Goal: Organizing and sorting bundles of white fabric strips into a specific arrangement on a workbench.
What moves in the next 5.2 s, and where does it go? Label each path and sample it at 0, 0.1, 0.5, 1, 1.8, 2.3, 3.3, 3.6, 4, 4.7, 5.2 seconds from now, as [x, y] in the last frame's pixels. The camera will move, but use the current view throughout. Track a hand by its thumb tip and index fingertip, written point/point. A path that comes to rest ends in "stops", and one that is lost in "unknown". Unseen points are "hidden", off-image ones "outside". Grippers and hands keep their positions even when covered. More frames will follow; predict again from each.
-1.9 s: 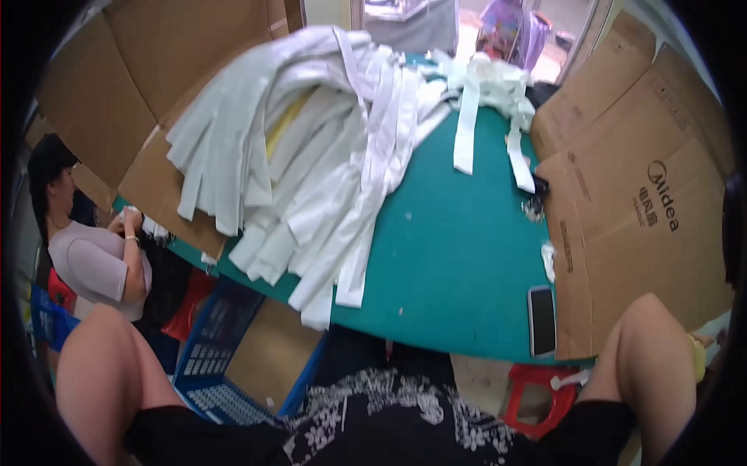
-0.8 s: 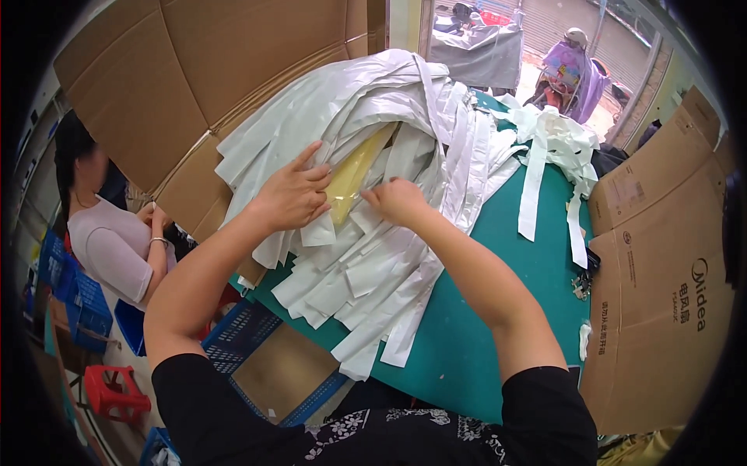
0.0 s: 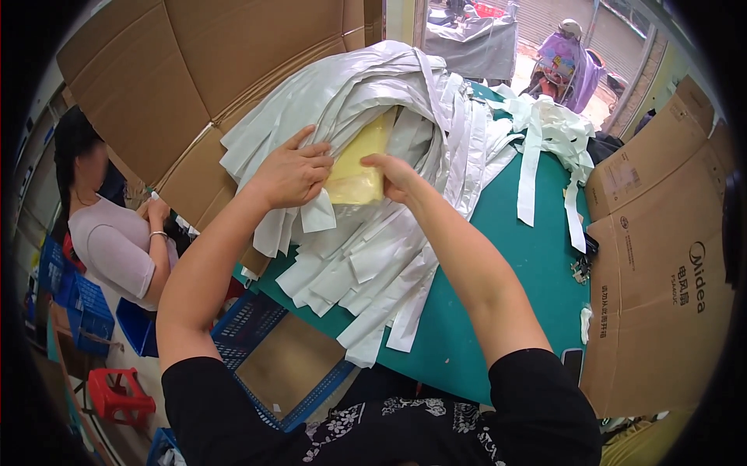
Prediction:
clear plastic bag of yellow sheets: [358, 167] [363, 168] [383, 180] [523, 289] [568, 320] [562, 306] [564, 300] [564, 299] [561, 310] stops
large bundle of white fabric strips: [356, 175] [355, 172] [349, 171] [375, 179] [389, 179] stops
left hand: [317, 179]/[319, 179] [319, 178]/[319, 179] [319, 177]/[321, 179] [319, 193]/[324, 188] [507, 335]/[508, 328] [542, 334]/[546, 330] [532, 287]/[550, 293] [531, 289]/[551, 296] unknown
right hand: [362, 159]/[355, 159] [377, 158]/[367, 160] [418, 168]/[400, 171] [559, 291]/[540, 263] [514, 371]/[514, 362] [513, 338]/[513, 328] [551, 339]/[549, 322] [553, 331]/[559, 314] [555, 357]/[557, 344] [544, 348]/[544, 331] [533, 342]/[539, 324]

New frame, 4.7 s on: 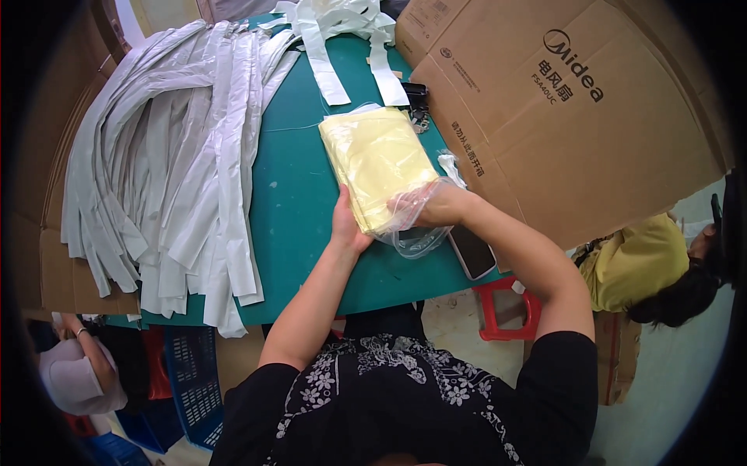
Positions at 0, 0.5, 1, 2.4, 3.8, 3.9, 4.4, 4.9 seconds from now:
stack of white sheets with yellow edges: hidden hidden hidden hidden [279, 94] [294, 188] stops
right hand: [400, 220]/[389, 203] [386, 220]/[379, 199] [393, 214]/[393, 201] [407, 236]/[402, 215] [421, 299]/[421, 275] [438, 334]/[431, 317] [418, 182]/[435, 173] [407, 170]/[406, 178]

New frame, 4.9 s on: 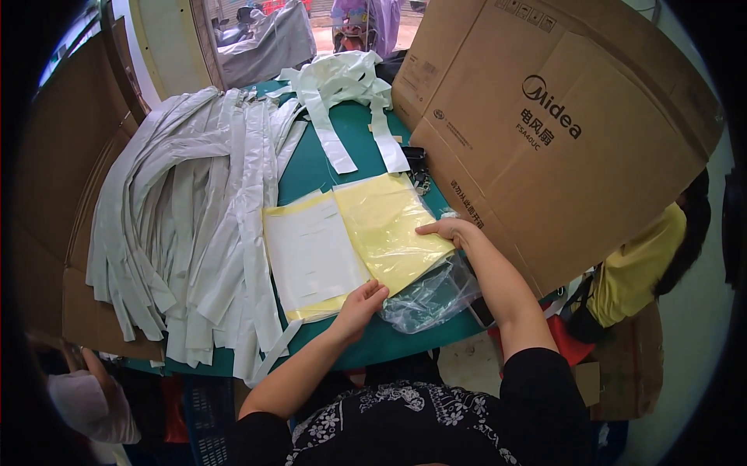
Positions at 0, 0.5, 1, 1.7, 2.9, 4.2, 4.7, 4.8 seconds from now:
clear plastic bag of yellow sheets: [394, 236] [415, 200] [454, 213] [414, 116] [366, 127] stops
stack of white sheets with yellow edges: [313, 256] [313, 256] [313, 256] [313, 256] [309, 264] [414, 179] stops
left hand: [387, 290]/[385, 281] [369, 235]/[345, 213] [430, 223]/[419, 193] [296, 334]/[261, 315] [276, 292]/[253, 270] [212, 283]/[193, 251] [268, 275]/[239, 254] [302, 271]/[274, 246]
right hand: [414, 230]/[414, 237] [454, 230]/[448, 215] [479, 251]/[488, 217] [414, 89]/[411, 80] [320, 222]/[332, 223] [275, 230]/[280, 239] [262, 218]/[250, 236] [293, 209]/[274, 227]

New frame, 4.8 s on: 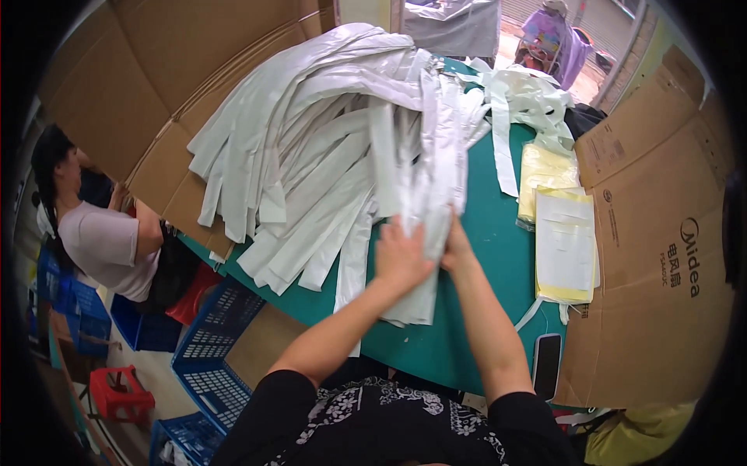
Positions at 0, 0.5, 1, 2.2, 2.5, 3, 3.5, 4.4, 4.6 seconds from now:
large bundle of white fabric strips: [327, 151] [335, 150] [336, 155] [345, 164] [345, 167] [338, 168] stops
left hand: [428, 263]/[417, 225] [392, 263]/[387, 224] [269, 84]/[233, 70] [367, 156]/[341, 105] [325, 135]/[333, 94] [397, 280]/[393, 251] [462, 335]/[463, 305] [400, 246]/[400, 228] [458, 267]/[462, 259]
right hand: [453, 202]/[421, 205] [429, 210]/[406, 218] [437, 210]/[434, 214] [391, 123]/[373, 125] [338, 129]/[353, 138] [429, 224]/[444, 220] [496, 228]/[506, 210] [513, 215]/[512, 190] [500, 204]/[504, 197]

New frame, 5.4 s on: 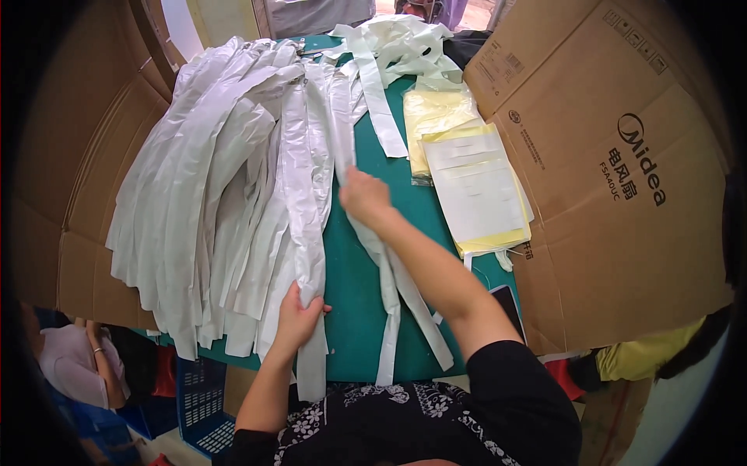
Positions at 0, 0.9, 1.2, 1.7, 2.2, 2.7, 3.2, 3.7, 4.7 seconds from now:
small bunch of white fabric strips: [369, 233] [338, 186] [338, 186] [338, 186] [413, 208] [422, 202] [423, 200] [409, 200] [409, 200]
tangle of white backing strips: [399, 47] [433, 34] [394, 47] stops
left hand: [320, 299]/[315, 278] [344, 311]/[320, 285] [345, 302]/[326, 277] [340, 301]/[324, 276] [361, 281]/[352, 244] [325, 250]/[305, 241] [299, 228]/[280, 218] [362, 245]/[356, 234] [298, 250]/[297, 244]
right hand: [344, 191]/[350, 179] [427, 34]/[429, 44] [347, 148]/[359, 124] [378, 151]/[361, 141] [418, 188]/[408, 182] [390, 163]/[390, 148] [386, 167]/[388, 155] [331, 183]/[309, 176] [314, 196]/[294, 193]

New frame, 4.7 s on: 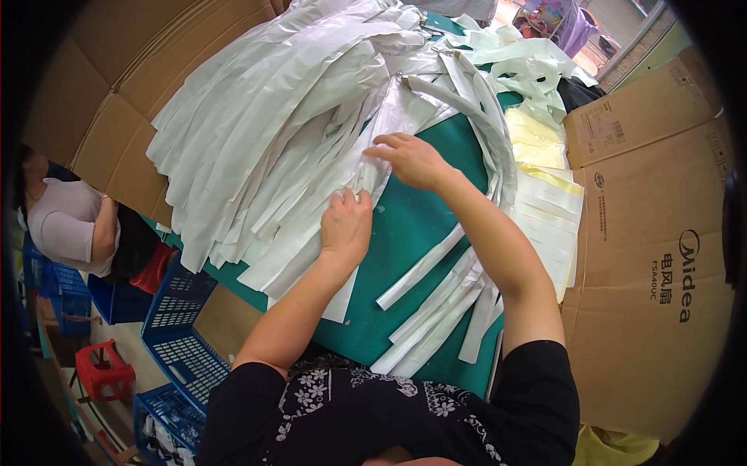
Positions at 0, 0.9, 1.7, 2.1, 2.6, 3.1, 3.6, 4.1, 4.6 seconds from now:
small bunch of white fabric strips: [496, 210] [479, 228] [477, 228] [473, 227] [471, 220] [478, 224] [461, 227] [455, 226] [452, 222]
left hand: [356, 210]/[357, 204] [374, 214]/[372, 202] [348, 211]/[326, 198] [384, 210]/[365, 193] [386, 190]/[384, 169] [348, 160]/[340, 157] [389, 249]/[377, 248] [311, 201]/[302, 197] [311, 191]/[301, 178]
right hand: [394, 165]/[376, 154] [435, 216]/[450, 210] [434, 197]/[440, 191] [422, 194]/[430, 197] [430, 199]/[450, 202] [442, 194]/[444, 191] [443, 203]/[427, 200] [415, 206]/[413, 192] [422, 207]/[410, 200]

